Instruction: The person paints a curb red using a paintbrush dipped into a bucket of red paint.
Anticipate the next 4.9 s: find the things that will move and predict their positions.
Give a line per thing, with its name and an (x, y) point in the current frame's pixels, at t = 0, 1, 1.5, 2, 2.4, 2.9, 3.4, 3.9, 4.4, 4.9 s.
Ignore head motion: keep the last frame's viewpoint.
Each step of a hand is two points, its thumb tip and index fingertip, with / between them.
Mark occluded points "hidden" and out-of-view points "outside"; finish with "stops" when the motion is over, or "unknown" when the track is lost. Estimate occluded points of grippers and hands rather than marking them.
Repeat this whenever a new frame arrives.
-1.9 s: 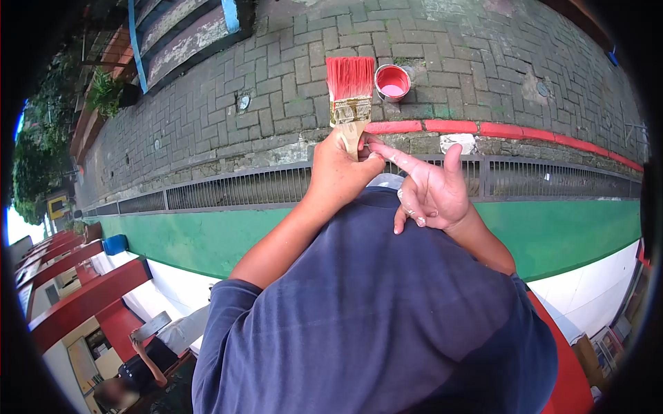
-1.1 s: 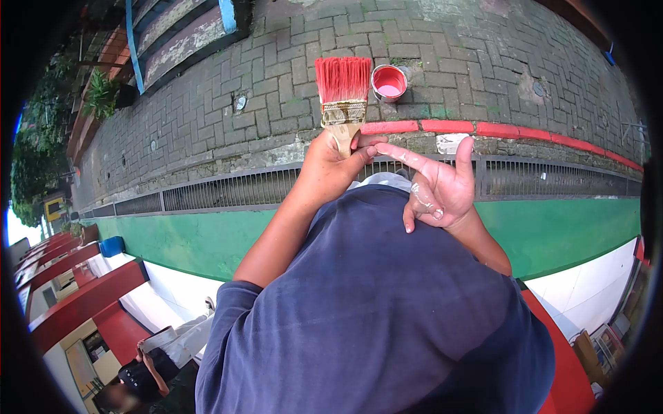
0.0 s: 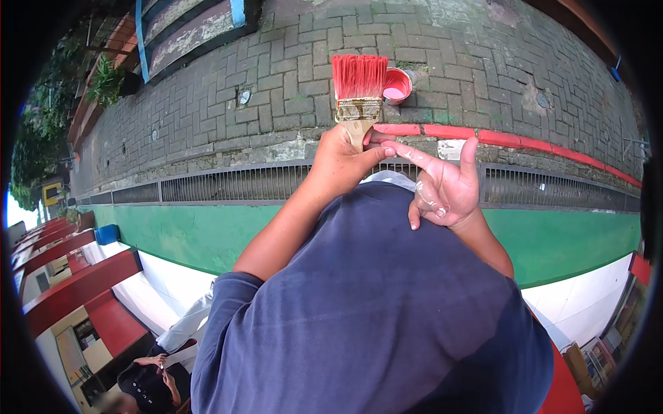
wooden-handled paintbrush with red bristles: (358, 111) (356, 127) (358, 130) (382, 149) (394, 150) (388, 149) (355, 137) (365, 126) (365, 110) (374, 108)
left hand: (388, 151)/(368, 141) (395, 164)/(374, 157) (400, 173)/(392, 156) (408, 193)/(404, 178) (401, 190)/(400, 167) (400, 188)/(392, 183) (390, 192)/(370, 171) (395, 178)/(379, 161) (403, 162)/(378, 148) (398, 156)/(386, 141)
right hand: (475, 133)/(388, 146) (480, 141)/(386, 154) (459, 160)/(414, 138) (422, 181)/(441, 140) (415, 188)/(424, 179) (410, 192)/(422, 186) (402, 195)/(410, 202) (398, 184)/(402, 186) (409, 171)/(426, 162) (409, 161)/(414, 155)

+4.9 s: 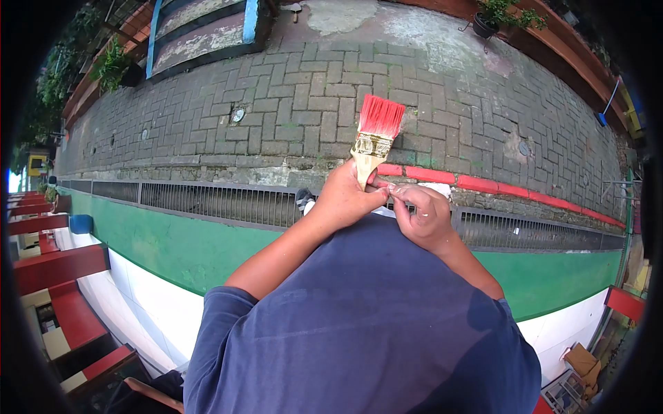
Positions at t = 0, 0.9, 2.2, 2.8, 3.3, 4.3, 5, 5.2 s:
wooden-handled paintbrush with red bristles: (372, 146) (326, 129) (167, 133) (175, 128) (192, 119) (211, 108) (339, 93) (365, 97)
left hand: (388, 191)/(378, 176) (346, 176)/(326, 164) (181, 148)/(176, 146) (190, 144)/(182, 140) (203, 133)/(200, 126) (221, 131)/(213, 123) (338, 94)/(352, 108) (359, 92)/(374, 111)
right hand: (396, 197)/(403, 191) (358, 188)/(358, 179) (178, 144)/(182, 113) (195, 142)/(187, 119) (204, 133)/(199, 114) (223, 128)/(210, 114) (336, 126)/(338, 105) (361, 118)/(362, 100)

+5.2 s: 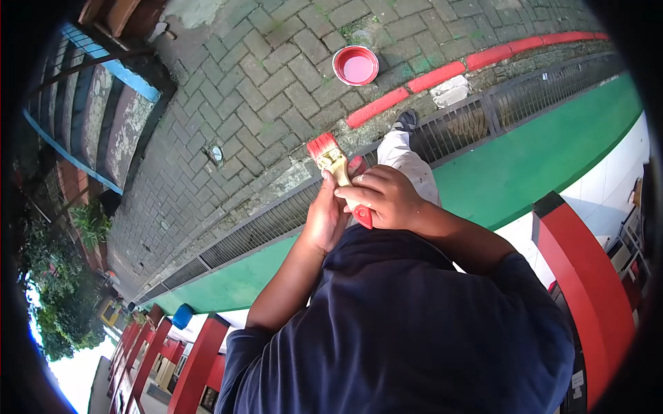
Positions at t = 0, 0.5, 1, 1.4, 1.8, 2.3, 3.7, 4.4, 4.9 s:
wooden-handled paintbrush with red bristles: (335, 167) (387, 97) (384, 115) (390, 116) (362, 115) (322, 119) (308, 122) (283, 92) (282, 91)
small bucket of red paint: (355, 66) (355, 66) (357, 67) (355, 66) (312, 78) (285, 94) stops
left hand: (323, 170)/(357, 162) (319, 157)/(318, 152) (335, 66)/(325, 64) (348, 66)/(349, 73) (308, 75)/(310, 81) (264, 99)/(265, 104) (284, 169)/(285, 168) (278, 155)/(277, 154) (278, 152)/(279, 151)
right hand: (355, 208)/(339, 192) (397, 110)/(400, 104) (395, 124)/(396, 120) (401, 124)/(402, 121) (372, 121)/(374, 117) (331, 122)/(331, 117) (323, 125)/(323, 122) (284, 92)/(288, 90) (284, 92)/(288, 90)

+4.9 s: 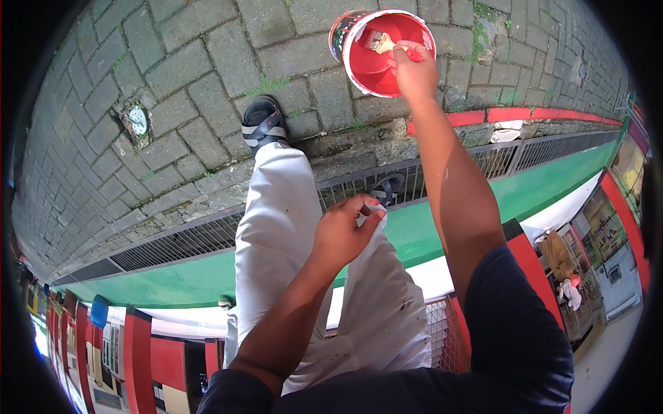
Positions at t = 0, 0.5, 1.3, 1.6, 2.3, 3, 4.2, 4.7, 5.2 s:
wooden-handled paintbrush with red bristles: (382, 42) (407, 88) (472, 146) (465, 173) (401, 156) (365, 164) (374, 162) (366, 159) (390, 159)
left hand: (381, 213)/(372, 204) (387, 215)/(379, 206) (396, 250)/(389, 243) (363, 255)/(355, 247) (351, 259)/(347, 250) (363, 253)/(359, 243) (368, 250)/(364, 242) (370, 246)/(358, 250) (371, 249)/(364, 245)
right hand: (394, 48)/(395, 47) (417, 109)/(421, 91) (491, 168)/(481, 164) (484, 188)/(475, 183) (404, 161)/(407, 157) (366, 170)/(369, 164) (373, 173)/(377, 168) (370, 162)/(373, 157) (401, 168)/(404, 163)

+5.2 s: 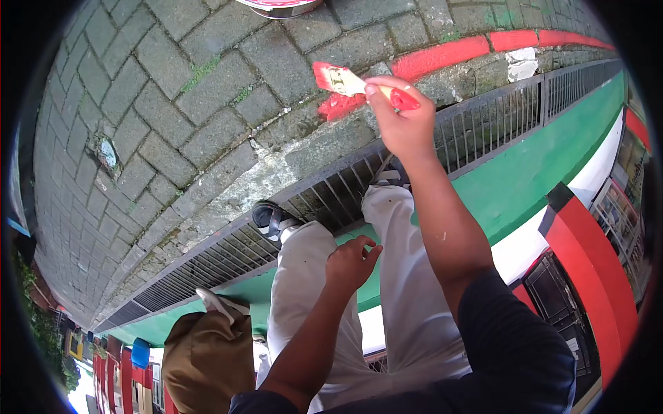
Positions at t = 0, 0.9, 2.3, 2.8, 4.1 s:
wooden-handled paintbrush with red bristles: (344, 81) outside (291, 150) (277, 149) (332, 124)
left hand: (380, 249)/(370, 246) (375, 248)/(368, 243) (366, 266)/(359, 263) (363, 274)/(355, 269) (364, 277)/(355, 270)
right hand: (368, 91)/(371, 81) outside (298, 166)/(297, 156) (285, 160)/(284, 151) (336, 140)/(338, 131)

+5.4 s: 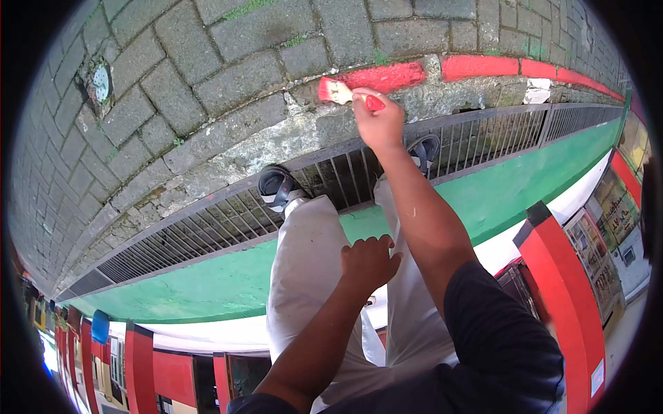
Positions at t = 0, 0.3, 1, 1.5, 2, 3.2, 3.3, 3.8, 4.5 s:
wooden-handled paintbrush with red bristles: (340, 92) (473, 65) outside outside (474, 8) (352, 94) (315, 102) (324, 88) (386, 101)
left hand: (399, 257)/(386, 248) (405, 255)/(391, 245) (402, 252)/(389, 242) (403, 252)/(390, 243) (404, 255)/(392, 246) (389, 276)/(379, 268) (390, 276)/(380, 268) (390, 276)/(380, 266) (392, 271)/(380, 262)
right hand: (355, 97)/(358, 91) (495, 93)/(495, 84) outside outside (513, 51)/(497, 37) (359, 99)/(363, 94) (327, 105)/(330, 99) (336, 86)/(338, 81) (383, 114)/(386, 107)

